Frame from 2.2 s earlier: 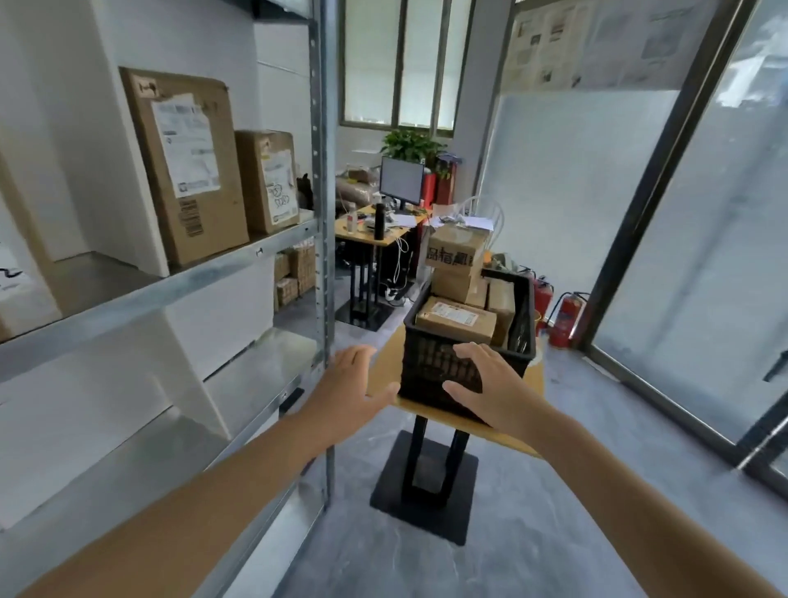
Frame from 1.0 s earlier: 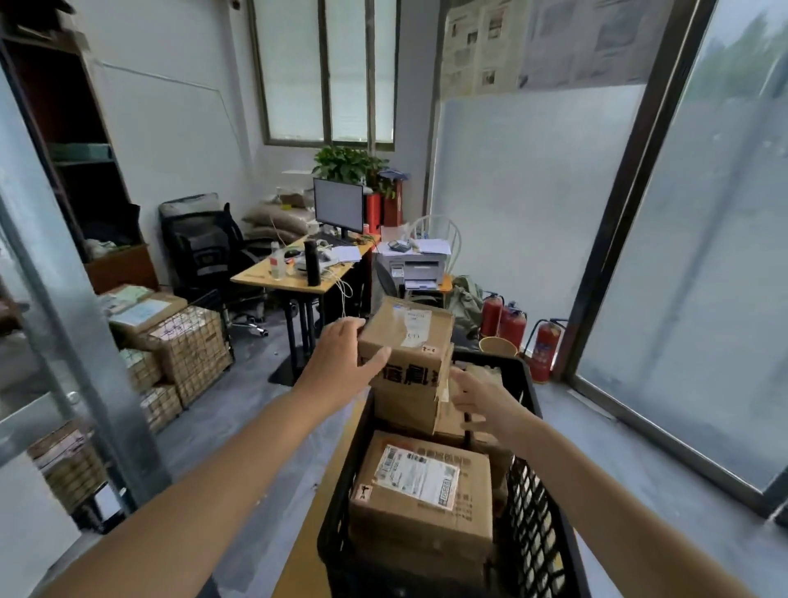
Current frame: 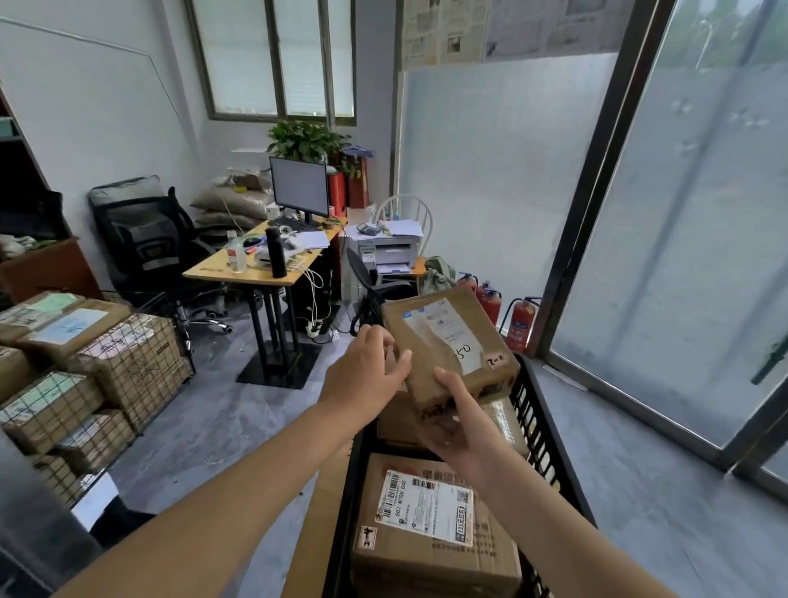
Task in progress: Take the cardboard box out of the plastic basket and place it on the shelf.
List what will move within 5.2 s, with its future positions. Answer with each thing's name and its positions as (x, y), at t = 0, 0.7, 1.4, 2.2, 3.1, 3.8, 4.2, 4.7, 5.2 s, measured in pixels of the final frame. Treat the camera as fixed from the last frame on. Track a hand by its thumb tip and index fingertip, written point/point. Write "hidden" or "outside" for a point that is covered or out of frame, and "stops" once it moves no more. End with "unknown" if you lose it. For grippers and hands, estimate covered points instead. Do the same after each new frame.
cardboard box with torn label, tagged 2-2: (448, 350) (459, 374) (421, 485) hidden hidden hidden hidden hidden hidden
left hand: (408, 346)/(391, 337) (428, 340)/(402, 313) (401, 497)/(361, 482) unknown
right hand: (429, 375)/(429, 388) (509, 363)/(494, 315) (466, 449)/(437, 402) unknown

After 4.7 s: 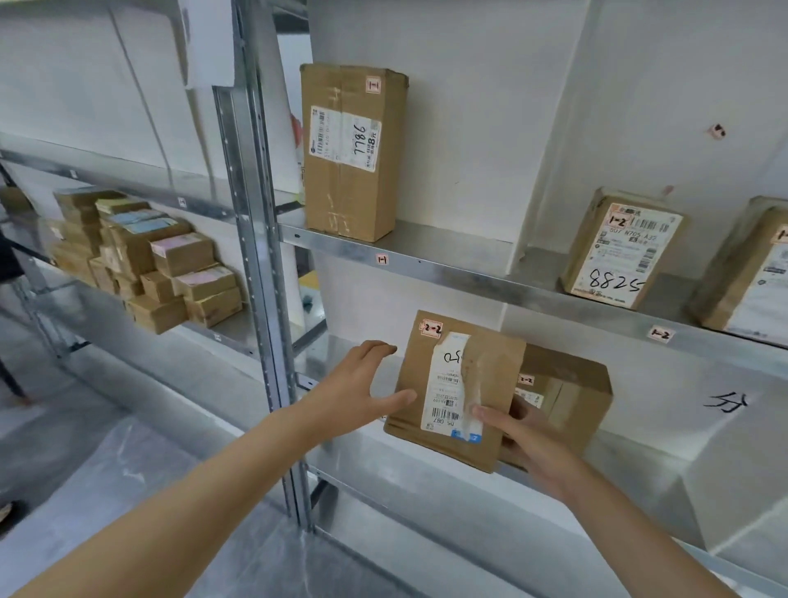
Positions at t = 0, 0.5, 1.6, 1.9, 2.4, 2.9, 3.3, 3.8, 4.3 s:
cardboard box with torn label, tagged 2-2: (454, 390) (450, 400) (724, 478) (681, 469) (664, 465) (662, 467) (657, 475) stops
left hand: (418, 389)/(397, 341) (403, 394)/(389, 350) (680, 490)/(652, 436) (660, 494)/(631, 444) (642, 492)/(623, 447) (631, 495)/(621, 456) (649, 510)/(640, 466) outside unknown
right hand: (472, 415)/(473, 392) (463, 422)/(470, 399) (733, 519)/(725, 484) (685, 510)/(700, 477) (671, 510)/(675, 462) (667, 518)/(678, 509) (719, 567)/(716, 560) outside unknown

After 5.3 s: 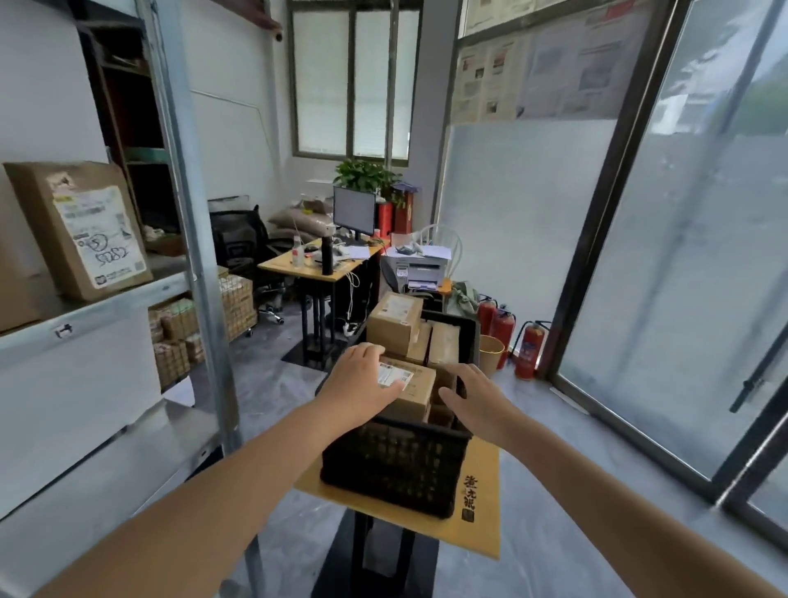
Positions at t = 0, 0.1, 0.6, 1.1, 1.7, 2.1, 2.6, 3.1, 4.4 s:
small cardboard box with white label, tagged 2-1: (395, 322) (395, 322) (395, 322) (395, 322) (405, 330) (410, 320) (421, 301) (401, 316) hidden
left hand: (402, 378)/(384, 343) (394, 359)/(377, 326) (381, 338)/(368, 313) (392, 325)/(378, 310) (400, 337)/(384, 322) (399, 318)/(386, 293) (422, 294)/(391, 271) (400, 303)/(373, 291) unknown
right hand: (441, 384)/(444, 360) (434, 365)/(440, 347) (419, 327)/(428, 315) (422, 296)/(430, 288) (421, 301)/(432, 318) (432, 298)/(430, 309) (434, 298)/(437, 305) (411, 318)/(402, 322) unknown

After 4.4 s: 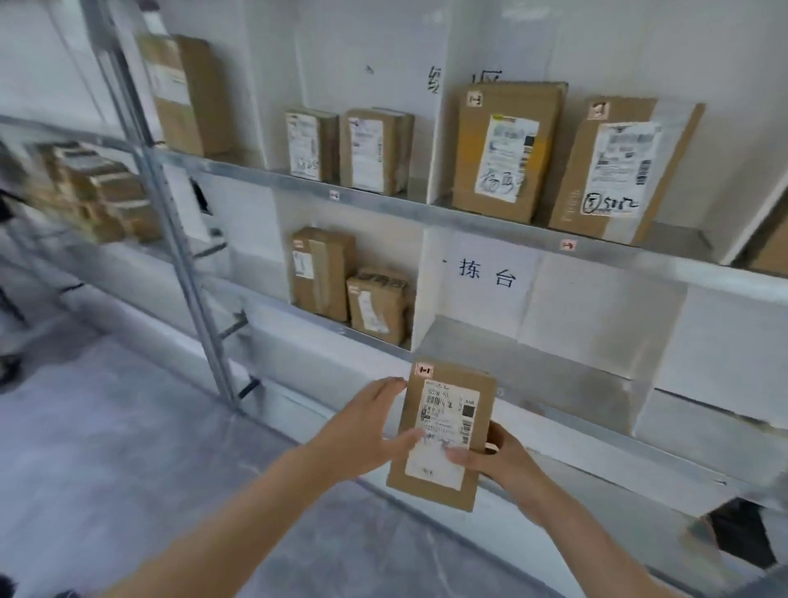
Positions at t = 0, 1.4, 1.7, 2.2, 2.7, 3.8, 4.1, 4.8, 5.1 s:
small cardboard box with white label, tagged 2-1: (442, 434) (167, 249) (172, 240) (199, 214) (200, 223) (173, 218) hidden hidden hidden
left hand: (423, 427)/(406, 376) (123, 250)/(121, 245) (144, 246)/(145, 238) (187, 224)/(191, 219) (198, 244)/(204, 237) (203, 254)/(223, 245) (221, 285)/(254, 270) (418, 457)/(480, 434) (662, 553)/(753, 524)
right hand: (445, 456)/(460, 420) (166, 262)/(197, 266) (180, 258)/(197, 260) (211, 243)/(230, 238) (214, 261)/(240, 247) (218, 268)/(245, 260) (237, 308)/(272, 302) (426, 560)/(506, 596) outside

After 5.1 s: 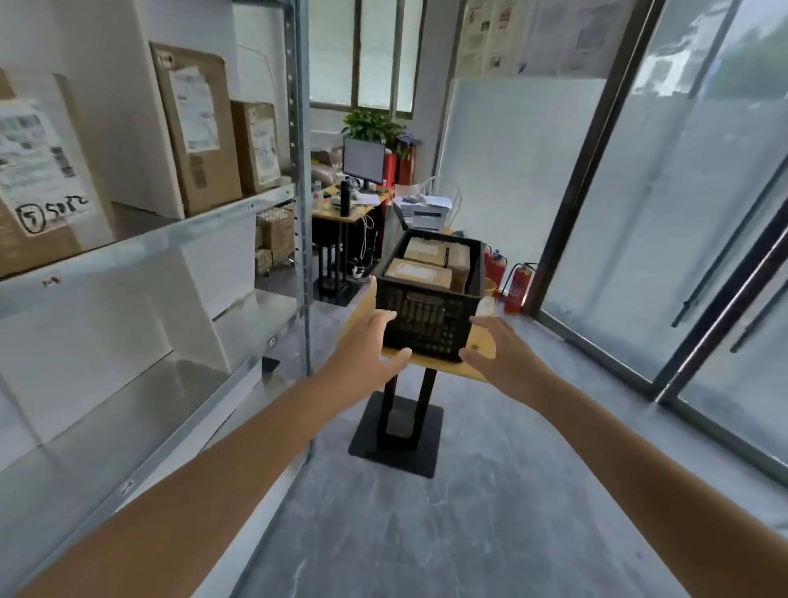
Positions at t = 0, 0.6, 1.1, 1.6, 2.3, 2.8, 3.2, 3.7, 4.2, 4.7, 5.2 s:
cardboard box with red stamp, tagged 2-4: (419, 275) (419, 275) (419, 275) (422, 272) (427, 282) (428, 275) (436, 236) (413, 219) (388, 270) (363, 311) (312, 349)
left hand: (411, 346)/(395, 308) (441, 273)/(430, 252) (430, 264)/(420, 253) (421, 264)/(418, 263) (413, 267)/(412, 270) (412, 266)/(410, 271) (419, 237)/(415, 244) (403, 225)/(395, 219) (379, 275)/(366, 267) (358, 363)/(331, 350) (292, 434)/(254, 425)
right hand: (461, 349)/(470, 318) (477, 259)/(482, 242) (447, 257)/(450, 246) (430, 259)/(434, 253) (429, 267)/(433, 291) (441, 262)/(436, 284) (459, 231)/(445, 246) (434, 223)/(412, 219) (409, 278)/(387, 276) (394, 321)/(360, 317) (341, 359)/(309, 353)

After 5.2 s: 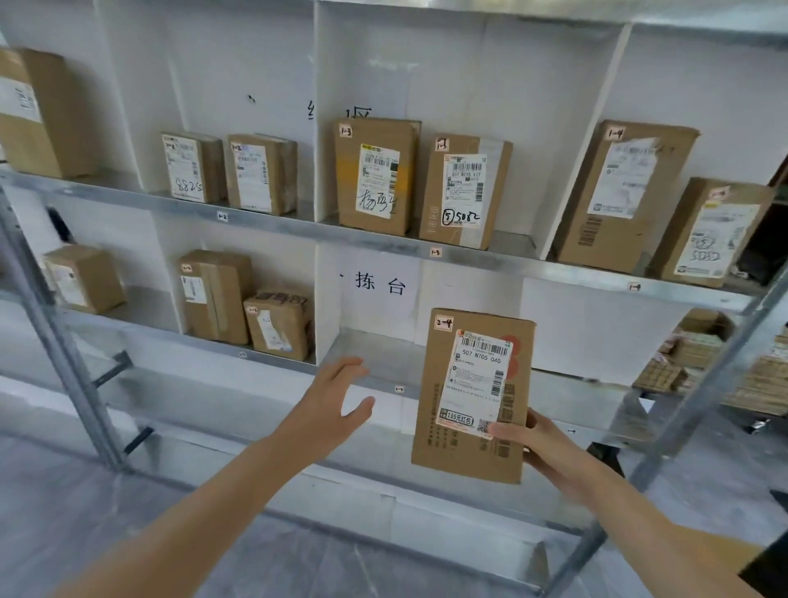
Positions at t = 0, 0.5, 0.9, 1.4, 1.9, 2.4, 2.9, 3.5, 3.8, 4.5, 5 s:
cardboard box with red stamp, tagged 2-4: (474, 395) (474, 371) (515, 395) (601, 426) (591, 391) (565, 381) (543, 382) stops
left hand: (371, 396)/(371, 368) (387, 352)/(389, 331) (431, 344)/(438, 319) (514, 369)/(525, 346) (565, 369)/(563, 350) (550, 376)/(535, 360) (544, 381)/(533, 372) (573, 405)/(566, 390) (670, 431)/(661, 408) outside outside
right hand: (484, 431)/(484, 405) (472, 380)/(476, 366) (495, 398)/(515, 386) (571, 427)/(603, 418) (597, 397)/(609, 388) (580, 410)/(583, 383) (568, 416)/(567, 382) (632, 444)/(641, 421) (722, 494)/(733, 460) outside outside

